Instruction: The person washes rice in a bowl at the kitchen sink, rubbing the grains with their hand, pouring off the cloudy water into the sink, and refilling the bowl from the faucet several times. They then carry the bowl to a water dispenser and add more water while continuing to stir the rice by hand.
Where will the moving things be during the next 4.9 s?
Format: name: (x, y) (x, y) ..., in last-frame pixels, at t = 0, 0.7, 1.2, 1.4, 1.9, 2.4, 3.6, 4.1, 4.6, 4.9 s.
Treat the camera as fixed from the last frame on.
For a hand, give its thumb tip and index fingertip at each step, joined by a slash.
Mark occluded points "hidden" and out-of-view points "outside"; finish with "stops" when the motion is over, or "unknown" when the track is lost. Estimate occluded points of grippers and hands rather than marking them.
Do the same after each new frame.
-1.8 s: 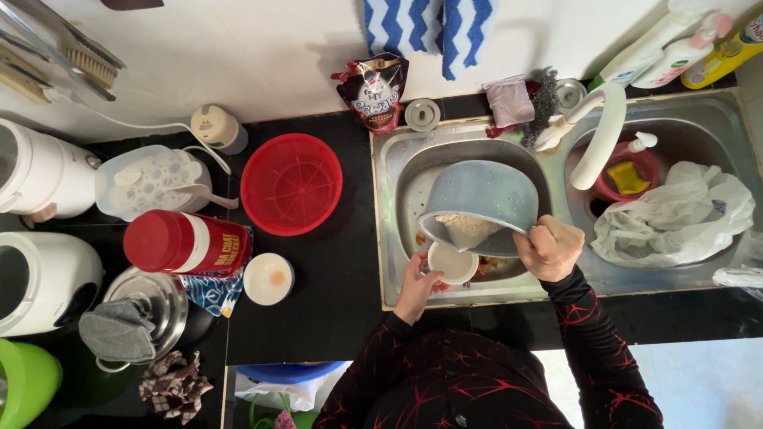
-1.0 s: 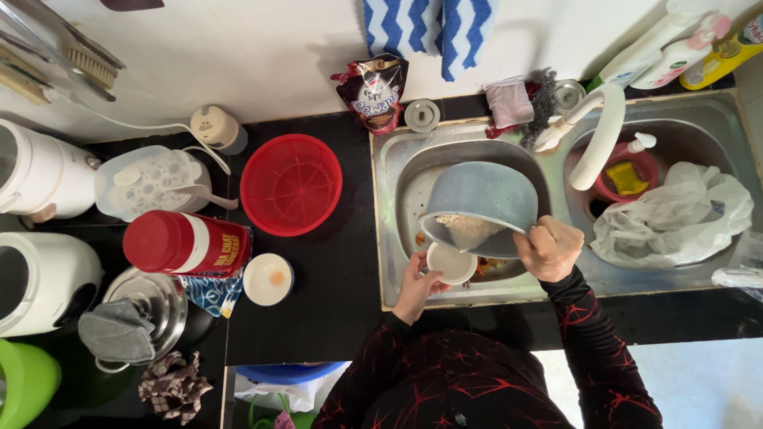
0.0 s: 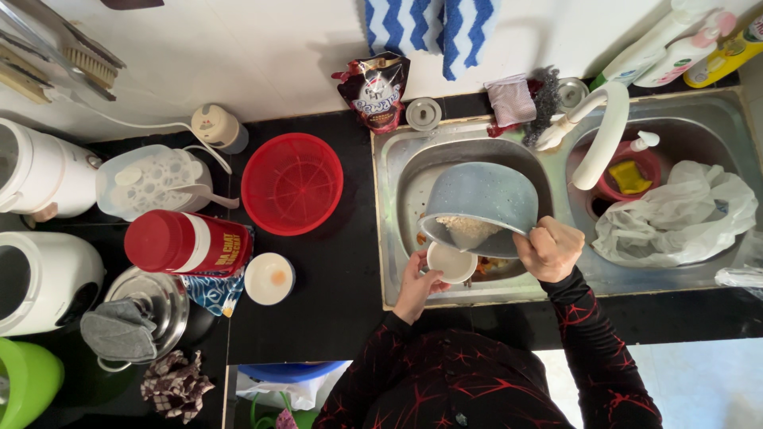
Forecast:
blue-grey rice bowl: (479, 210) (480, 209) (480, 208) (480, 208) (479, 210) (477, 210) (500, 221) (504, 239) (503, 244) (499, 244)
small white cup: (452, 261) (451, 260) (451, 259) (451, 259) (451, 260) (450, 259) (423, 244) (384, 183) (362, 162) (356, 156)
left hand: (439, 272)/(435, 252) (440, 271)/(436, 252) (440, 271)/(436, 251) (440, 271)/(436, 251) (440, 272)/(436, 251) (439, 272)/(435, 251) (417, 261)/(412, 243) (386, 204)/(375, 193) (369, 184)/(357, 173) (361, 176)/(346, 171)
right hand: (521, 230)/(542, 245) (522, 230)/(542, 246) (520, 230)/(541, 245) (520, 230)/(542, 245) (519, 232)/(538, 246) (517, 233)/(539, 248) (543, 230)/(559, 242) (543, 248)/(558, 262) (543, 255)/(557, 266) (538, 255)/(553, 267)

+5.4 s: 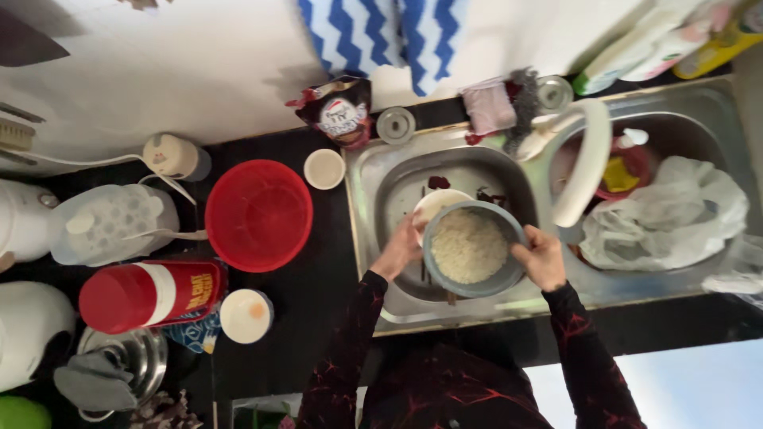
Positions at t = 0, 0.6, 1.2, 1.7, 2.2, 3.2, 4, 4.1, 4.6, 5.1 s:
blue-grey rice bowl: (475, 249) (486, 255) (494, 247) (489, 238) (486, 217) (492, 226) (487, 236) (483, 235) (476, 241) (472, 235)
white swivel faucet: (593, 147) (570, 148) (558, 151) (543, 144) (535, 153) (529, 156) (529, 156) (529, 156) (534, 165) (535, 166)
left hand: (424, 232)/(417, 208) (457, 273)/(440, 242) (473, 271)/(452, 244) (468, 266)/(442, 234) (467, 247)/(441, 216) (478, 251)/(470, 228) (458, 248)/(440, 215) (457, 251)/(438, 223) (452, 263)/(433, 240) (457, 264)/(424, 231)
right hand: (515, 247)/(533, 249) (503, 157)/(504, 141) (492, 147)/(489, 132) (526, 169)/(517, 165) (528, 192)/(516, 180) (524, 210)/(522, 189) (517, 207)/(510, 199) (527, 198)/(521, 189) (532, 172)/(522, 164) (537, 181)/(529, 179)

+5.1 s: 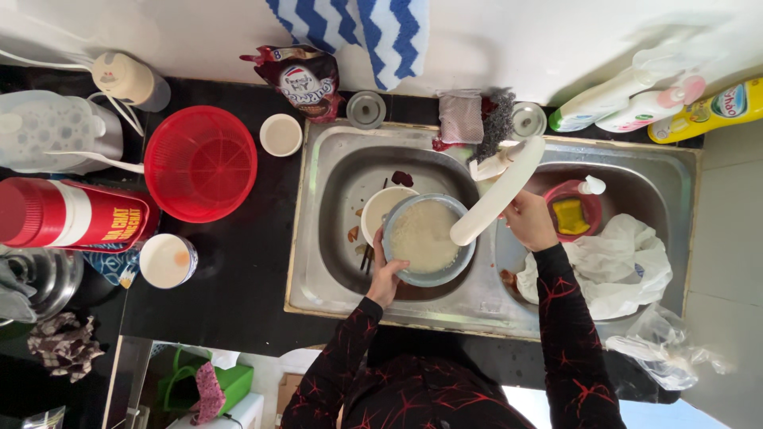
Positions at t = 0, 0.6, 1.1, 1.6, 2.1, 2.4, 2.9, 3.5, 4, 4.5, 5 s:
blue-grey rice bowl: (428, 240) (428, 238) (434, 237) (433, 244) (429, 239) (423, 237) (411, 227) (407, 244) (418, 254) stops
white swivel faucet: (504, 188) (505, 189) (502, 188) (503, 192) (502, 180) (486, 155) (495, 169) stops
left hand: (404, 264)/(383, 224) (405, 258)/(416, 243) (411, 259)/(398, 228) (409, 268)/(396, 237) (405, 264)/(395, 236) (397, 256)/(387, 233) (374, 240)/(381, 227) (374, 254)/(367, 240) (384, 262)/(379, 244) (391, 261)/(382, 246) (387, 261)/(386, 246)
right hand: (503, 204)/(497, 200) (501, 211)/(496, 204) (500, 190)/(497, 179) (456, 180)/(461, 165) (514, 213)/(503, 189) (479, 170)/(474, 173) (432, 230)/(415, 220) (424, 265)/(429, 257) (403, 251)/(394, 240) (394, 273)/(400, 239) (402, 275)/(391, 263)

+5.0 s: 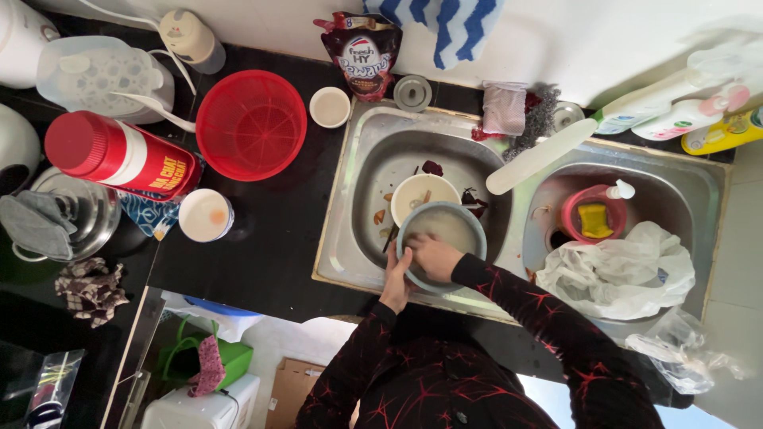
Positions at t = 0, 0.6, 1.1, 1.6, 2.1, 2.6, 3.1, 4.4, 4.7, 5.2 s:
blue-grey rice bowl: (441, 245) (438, 245) (446, 250) (443, 249) (441, 245) (448, 243) (446, 240) (444, 241) (443, 242) (425, 245)
left hand: (407, 249)/(405, 235) (410, 252)/(400, 238) (411, 251)/(405, 236) (411, 250)/(404, 235) (415, 247)/(400, 234) (416, 248)/(406, 233) (415, 245)/(405, 230) (411, 244)/(402, 227) (409, 247)/(401, 229) (384, 245)/(385, 227)
right hand: (418, 265)/(408, 253) (425, 239)/(435, 239) (410, 249)/(413, 241) (431, 244)/(427, 236) (414, 251)/(418, 247) (426, 242)/(427, 228) (416, 253)/(416, 233) (424, 257)/(418, 227) (428, 254)/(420, 234) (401, 254)/(397, 247)

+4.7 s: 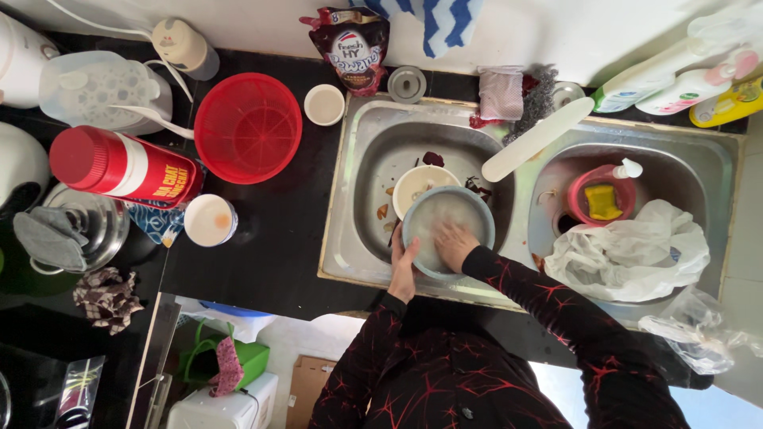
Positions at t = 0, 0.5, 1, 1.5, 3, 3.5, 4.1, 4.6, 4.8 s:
blue-grey rice bowl: (448, 232) (431, 237) (426, 238) (425, 236) (399, 207) (398, 206) (397, 201) stops
left hand: (414, 239)/(406, 223) (389, 239)/(390, 221) (384, 238)/(386, 221) (386, 238)/(384, 220) (389, 224)/(353, 201) (394, 224)/(353, 198) (394, 221)/(351, 194) stops
right hand: (434, 245)/(425, 226) (407, 247)/(403, 240) (412, 266)/(410, 261) (408, 257)/(390, 230) (436, 207)/(431, 205) stops

